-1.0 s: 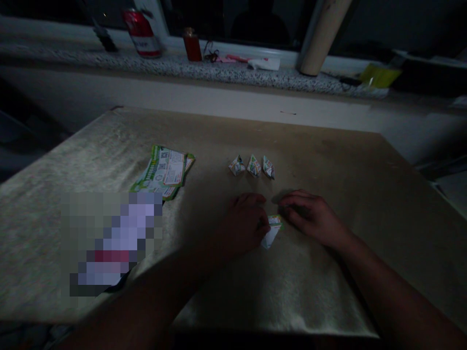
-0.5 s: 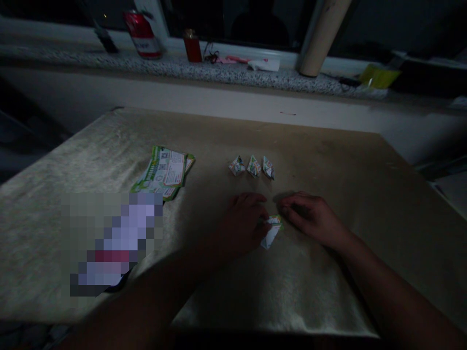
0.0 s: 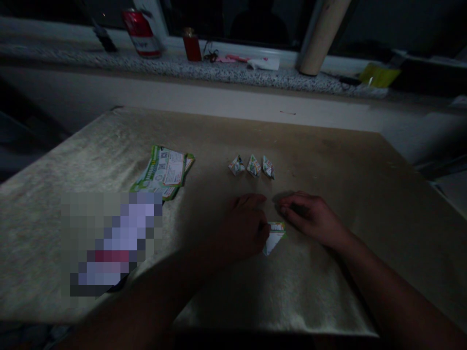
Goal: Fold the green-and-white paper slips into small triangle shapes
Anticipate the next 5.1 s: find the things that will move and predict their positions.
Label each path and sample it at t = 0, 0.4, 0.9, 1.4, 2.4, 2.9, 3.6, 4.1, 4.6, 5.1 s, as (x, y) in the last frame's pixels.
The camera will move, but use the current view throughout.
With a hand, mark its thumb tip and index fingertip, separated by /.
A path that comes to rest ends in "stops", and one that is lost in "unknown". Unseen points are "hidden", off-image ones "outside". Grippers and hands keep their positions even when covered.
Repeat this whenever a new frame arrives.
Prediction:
green-and-white folded paper slip: (274, 235) (274, 232) (273, 214) (271, 223) (270, 228) (269, 238) (270, 244) (272, 252) (269, 230) (269, 204)
left hand: (267, 227)/(264, 230) (274, 239)/(263, 234) (269, 218)/(267, 221) (275, 221)/(266, 224) (275, 221)/(271, 231) (279, 227)/(267, 237) (279, 232)/(269, 241) (283, 239)/(266, 248) (272, 211)/(264, 221) (255, 198)/(252, 201)
right hand: (283, 209)/(278, 209) (282, 209)/(277, 208) (283, 207)/(278, 208) (280, 217)/(278, 223) (282, 222)/(278, 224) (279, 226)/(288, 240) (282, 234)/(293, 246) (282, 238)/(301, 246) (281, 225)/(284, 234) (286, 204)/(287, 192)

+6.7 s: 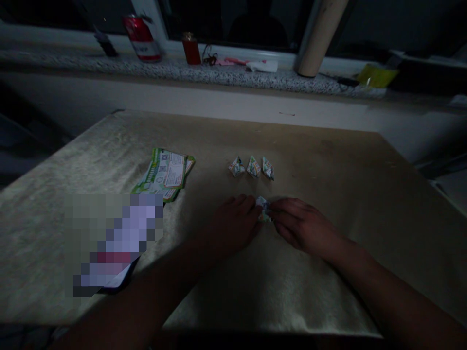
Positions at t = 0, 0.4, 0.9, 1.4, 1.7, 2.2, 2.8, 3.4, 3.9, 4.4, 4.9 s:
left hand: (261, 222)/(261, 213) (259, 221)/(260, 213) (258, 220)/(258, 214) (254, 220)/(256, 212) (253, 218)/(251, 215) (254, 213)/(251, 215) (253, 209)/(250, 211) stops
right hand: (277, 224)/(267, 218) (275, 225)/(266, 215) (276, 225)/(267, 214) (276, 221)/(270, 218) (277, 219)/(270, 216) (277, 212)/(272, 216) (274, 208)/(270, 208) (270, 208)/(268, 206) (269, 206)/(267, 206) (269, 206)/(269, 207) (265, 208)/(269, 206)

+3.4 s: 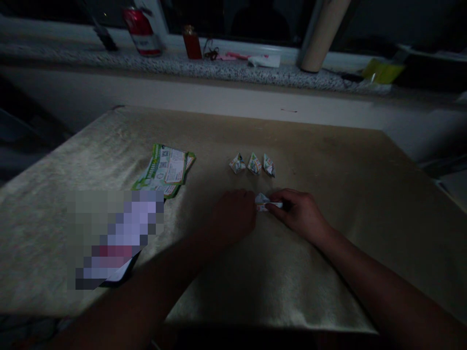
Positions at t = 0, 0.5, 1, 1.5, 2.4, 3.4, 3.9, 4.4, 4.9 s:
left hand: (254, 205)/(251, 207) (254, 205)/(251, 207) (253, 204)/(252, 207) (253, 205)/(251, 206) (257, 207)/(251, 207) (248, 207)/(251, 197) (249, 206)/(250, 196) (243, 206)/(241, 199) (248, 208)/(246, 204)
right hand: (271, 205)/(269, 203) (270, 203)/(268, 203) (270, 203)/(270, 205) (265, 206)/(270, 203) (267, 207)/(270, 203) (272, 206)/(270, 201) (274, 206)/(272, 202) (278, 204)/(281, 201) (272, 205)/(269, 200)

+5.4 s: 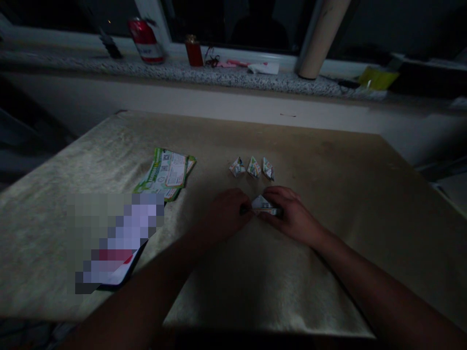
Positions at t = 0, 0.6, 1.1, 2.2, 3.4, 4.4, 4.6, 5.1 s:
green-and-white folded paper slip: (262, 205) (265, 217) (264, 224) (263, 223) (266, 221) (266, 226) (266, 224) (267, 229)
left hand: (252, 212)/(249, 213) (247, 218)/(248, 219) (249, 221)/(250, 221) (247, 217)/(247, 216) (246, 217)/(247, 218) (272, 216)/(267, 225) (272, 214)/(271, 223) (273, 221)/(268, 229)
right hand: (263, 215)/(262, 199) (277, 220)/(269, 219) (265, 232)/(259, 223) (264, 231)/(258, 224) (267, 233)/(263, 217) (275, 220)/(274, 212) (285, 212)/(278, 214) (279, 225)/(275, 224)

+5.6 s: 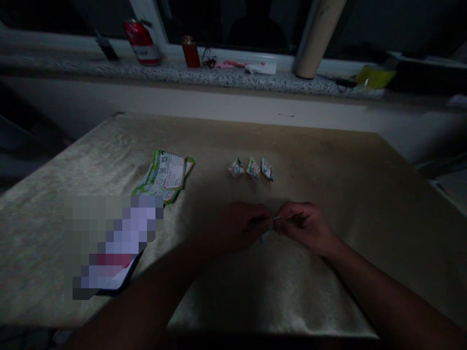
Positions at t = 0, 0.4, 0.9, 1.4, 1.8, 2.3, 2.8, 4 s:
green-and-white folded paper slip: (268, 229) (268, 236) (266, 242) (266, 232) (273, 213) (274, 209) (267, 207) (260, 208)
left hand: (272, 224)/(265, 232) (275, 224)/(265, 235) (276, 222)/(264, 234) (272, 215)/(265, 227) (268, 210)/(268, 222) (266, 210)/(263, 224) (264, 211)/(267, 205) (256, 207)/(263, 192)
right hand: (274, 223)/(278, 230) (276, 220)/(282, 235) (274, 224)/(283, 236) (276, 219)/(278, 223) (284, 208)/(283, 210) (282, 211)/(282, 211) (282, 214)/(277, 208) (271, 221)/(257, 212)

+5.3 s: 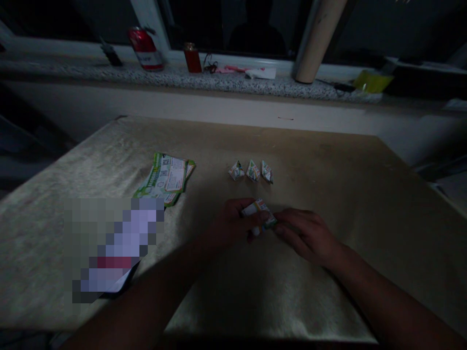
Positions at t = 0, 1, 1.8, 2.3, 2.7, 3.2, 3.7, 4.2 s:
green-and-white folded paper slip: (260, 215) (260, 219) (261, 216) (262, 217) (273, 245) (278, 242) (275, 228) (275, 228)
left hand: (272, 216)/(263, 222) (275, 224)/(265, 231) (275, 225)/(265, 228) (275, 225)/(267, 227) (274, 266)/(271, 237) (277, 236)/(266, 239) (273, 225)/(271, 232) (271, 225)/(266, 233)
right hand: (276, 229)/(270, 229) (273, 233)/(275, 234) (280, 231)/(278, 227) (281, 233)/(276, 230) (284, 235)/(283, 242) (283, 232)/(280, 233) (281, 226)/(278, 225) (277, 226)/(281, 229)

